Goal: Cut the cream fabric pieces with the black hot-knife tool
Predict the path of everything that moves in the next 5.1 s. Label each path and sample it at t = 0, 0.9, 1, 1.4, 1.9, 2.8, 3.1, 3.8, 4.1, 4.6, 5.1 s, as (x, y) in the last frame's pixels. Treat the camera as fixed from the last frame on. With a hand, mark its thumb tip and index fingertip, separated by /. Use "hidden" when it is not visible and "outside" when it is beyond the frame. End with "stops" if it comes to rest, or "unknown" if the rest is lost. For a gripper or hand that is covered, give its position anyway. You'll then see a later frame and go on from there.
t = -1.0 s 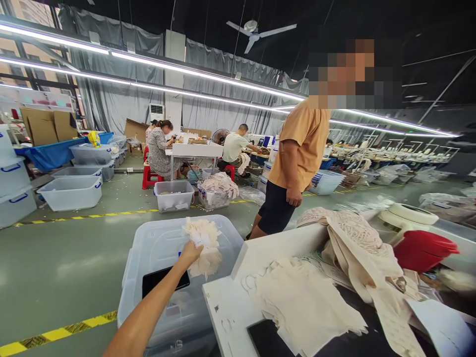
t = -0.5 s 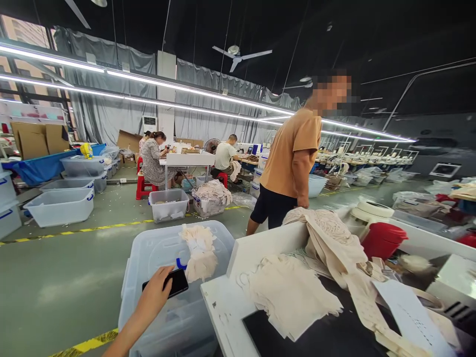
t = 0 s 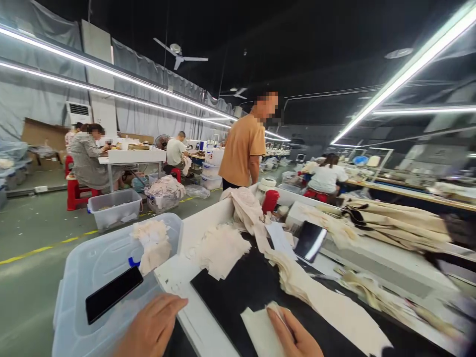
shaped cream fabric stack: hidden (261, 340) (259, 335) (262, 324) outside outside outside outside outside stops
left hand: (169, 314)/(187, 303) (269, 308)/(257, 317) (269, 305)/(255, 315) (271, 297)/(250, 308) outside outside outside outside outside outside outside

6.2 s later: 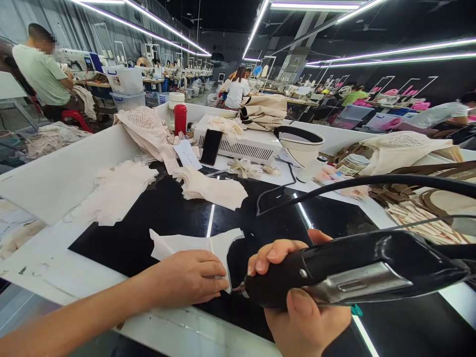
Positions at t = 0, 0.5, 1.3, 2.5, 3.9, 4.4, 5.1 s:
shaped cream fabric stack: (198, 252) (197, 251) (196, 251) (192, 275) (179, 268) stops
black hot-knife tool: (348, 271) (355, 266) (330, 265) (363, 248) (330, 240) (344, 251) (341, 258)
left hand: (224, 290)/(229, 287) (224, 291)/(229, 288) (224, 293)/(229, 288) (228, 297)/(234, 296) (240, 284)/(244, 277) (238, 283)/(243, 277) (228, 283)/(235, 279)
right hand: (292, 277)/(313, 233) (300, 272)/(319, 228) (281, 261)/(306, 228) (326, 239)/(355, 216) (303, 240)/(324, 215) (313, 251)/(331, 223) (307, 255)/(328, 228)

